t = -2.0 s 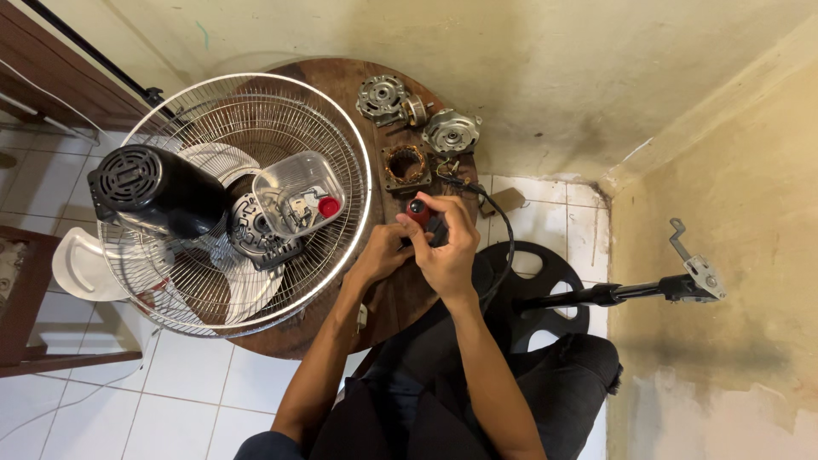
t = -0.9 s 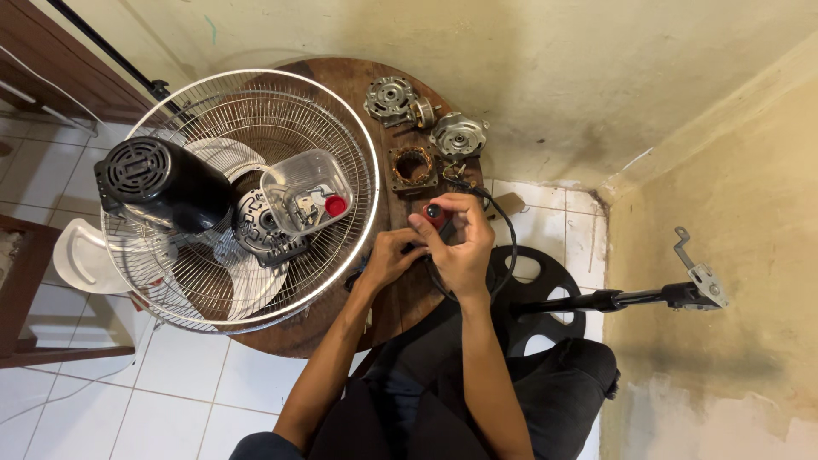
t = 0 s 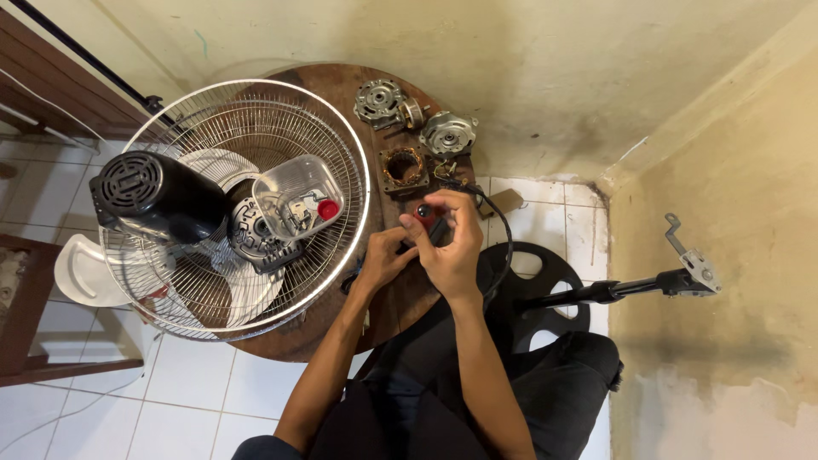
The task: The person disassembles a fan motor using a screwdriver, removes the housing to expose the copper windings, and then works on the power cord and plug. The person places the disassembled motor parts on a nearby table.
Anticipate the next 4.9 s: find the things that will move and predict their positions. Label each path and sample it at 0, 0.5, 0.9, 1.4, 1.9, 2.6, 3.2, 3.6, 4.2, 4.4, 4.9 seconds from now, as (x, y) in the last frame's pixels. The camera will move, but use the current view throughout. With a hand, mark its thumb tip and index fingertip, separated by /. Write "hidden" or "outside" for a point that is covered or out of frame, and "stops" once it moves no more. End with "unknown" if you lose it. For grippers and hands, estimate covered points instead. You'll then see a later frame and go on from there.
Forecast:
red-handled screwdriver: (424, 217) (425, 216) (426, 212) (423, 211) (431, 209) (432, 215) (426, 206) (429, 205) (431, 196) stops
black switch housing with power cord: (435, 234) (427, 235) (428, 233) (423, 233) (417, 236) (421, 242) (429, 228) (431, 226) (439, 227) stops
right hand: (406, 218)/(429, 201) (406, 217)/(423, 197) (414, 217)/(425, 198) (413, 219)/(421, 192) (426, 214)/(429, 188) (409, 228)/(432, 194) (408, 214)/(425, 186) (408, 209)/(425, 182) (415, 200)/(433, 179) (411, 206)/(418, 178) (413, 198)/(418, 178)

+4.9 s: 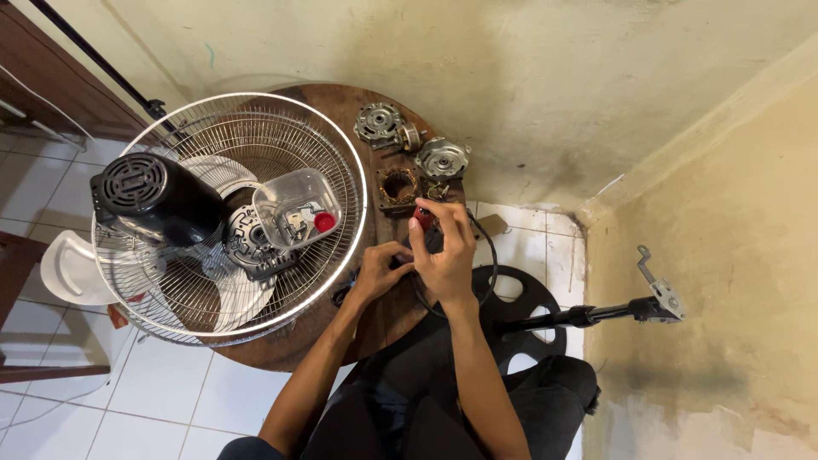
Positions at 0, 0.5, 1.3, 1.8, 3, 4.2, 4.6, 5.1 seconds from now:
right hand: (413, 220)/(419, 202) (411, 218)/(416, 195) (416, 215)/(429, 193) (394, 226)/(416, 203) (399, 223)/(403, 203) (421, 221)/(439, 211) (422, 221)/(432, 204) (408, 220)/(420, 199)

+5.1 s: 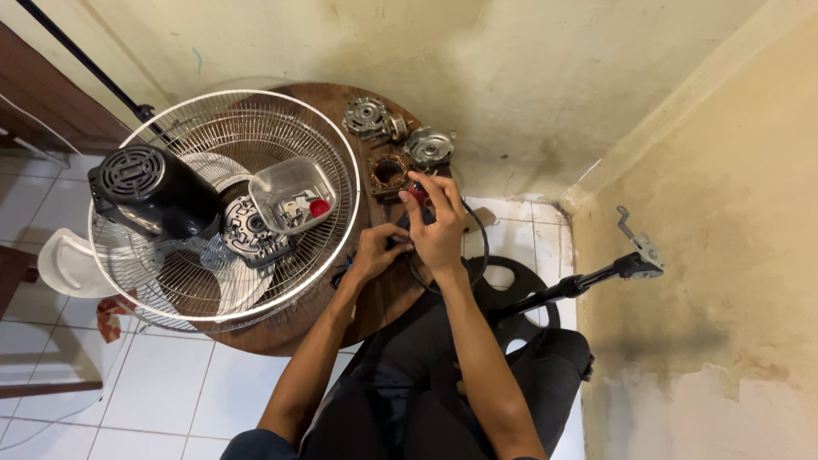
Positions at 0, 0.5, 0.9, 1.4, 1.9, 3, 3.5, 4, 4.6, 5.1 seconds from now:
red-handled screwdriver: (417, 195) (416, 196) (419, 198) (423, 191) (414, 201) (417, 205) (424, 213) (417, 218) (419, 215) (413, 207)
black switch housing with power cord: (409, 225) (409, 233) (405, 235) (408, 234) (422, 233) (425, 239) (410, 241) stops
right hand: (401, 192)/(411, 172) (416, 196)/(411, 176) (407, 203)/(416, 180) (413, 197)/(425, 175) (398, 207)/(425, 194) (400, 223)/(422, 210) (414, 222)/(415, 210) (409, 228)/(410, 222) stops

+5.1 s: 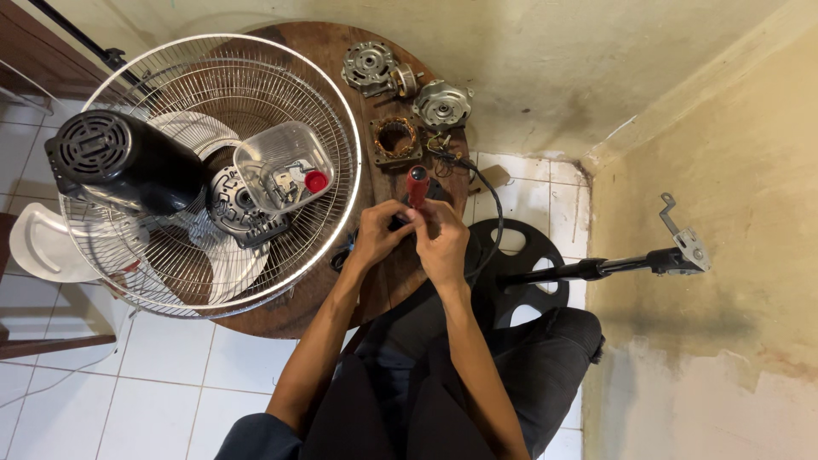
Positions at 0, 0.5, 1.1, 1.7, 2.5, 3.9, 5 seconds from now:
red-handled screwdriver: (418, 188) (431, 193) (434, 189) (435, 189) (439, 184) (447, 182) (430, 175)
left hand: (415, 225)/(413, 214) (413, 229)/(415, 212) (415, 230)/(411, 214) (412, 233)/(413, 221) (414, 233)/(414, 222) (415, 236)/(415, 222) (412, 236)/(399, 202)
right hand: (411, 212)/(416, 204) (420, 211)/(415, 199) (420, 209)/(428, 203) (417, 207)/(425, 203) (424, 203)/(420, 194) (431, 199)/(434, 183) (414, 192)/(422, 174)

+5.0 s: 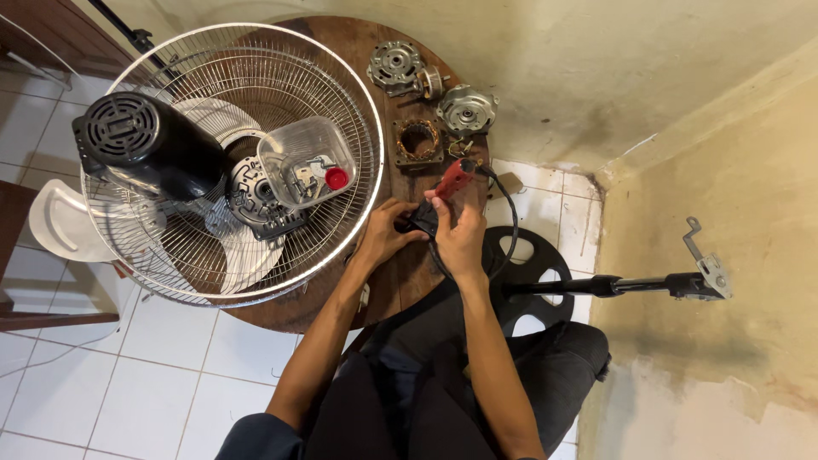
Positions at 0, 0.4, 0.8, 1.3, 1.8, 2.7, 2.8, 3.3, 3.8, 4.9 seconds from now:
red-handled screwdriver: (454, 180) (444, 184) (433, 186) (436, 189) (430, 194) (426, 188) (427, 183) (423, 182) (417, 182) (415, 182)
black switch housing with power cord: (423, 218) (420, 218) (428, 217) (439, 216) (435, 212) (426, 200) stops
left hand: (427, 239)/(415, 204) (427, 238)/(416, 204) (421, 223)/(421, 209) (418, 220)/(416, 212) (420, 218)/(415, 210) (420, 219)/(411, 213) (420, 218)/(412, 212) (417, 217)/(413, 200) stops
right hand: (436, 196)/(446, 179) (426, 198)/(432, 185) (423, 200)/(425, 187) (416, 200)/(433, 192) (417, 207)/(418, 191) (414, 202)/(416, 186) (416, 197)/(413, 177) (408, 195)/(416, 183) (402, 198)/(420, 177) (402, 197)/(425, 185)

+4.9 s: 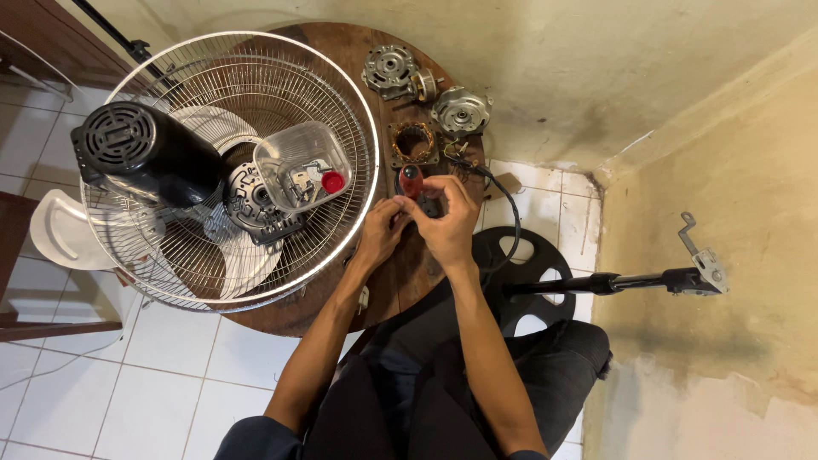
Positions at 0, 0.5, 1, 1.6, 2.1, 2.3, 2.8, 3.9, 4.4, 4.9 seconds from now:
red-handled screwdriver: (410, 183) (422, 185) (432, 186) (428, 182) (414, 173) (412, 175) (413, 177) (411, 184) stops
right hand: (398, 198)/(421, 186) (409, 198)/(419, 189) (406, 188)/(426, 192) (412, 189)/(423, 187) (402, 189)/(422, 184) (398, 191)/(424, 186) (406, 193)/(417, 182) (399, 202)/(409, 187) stops

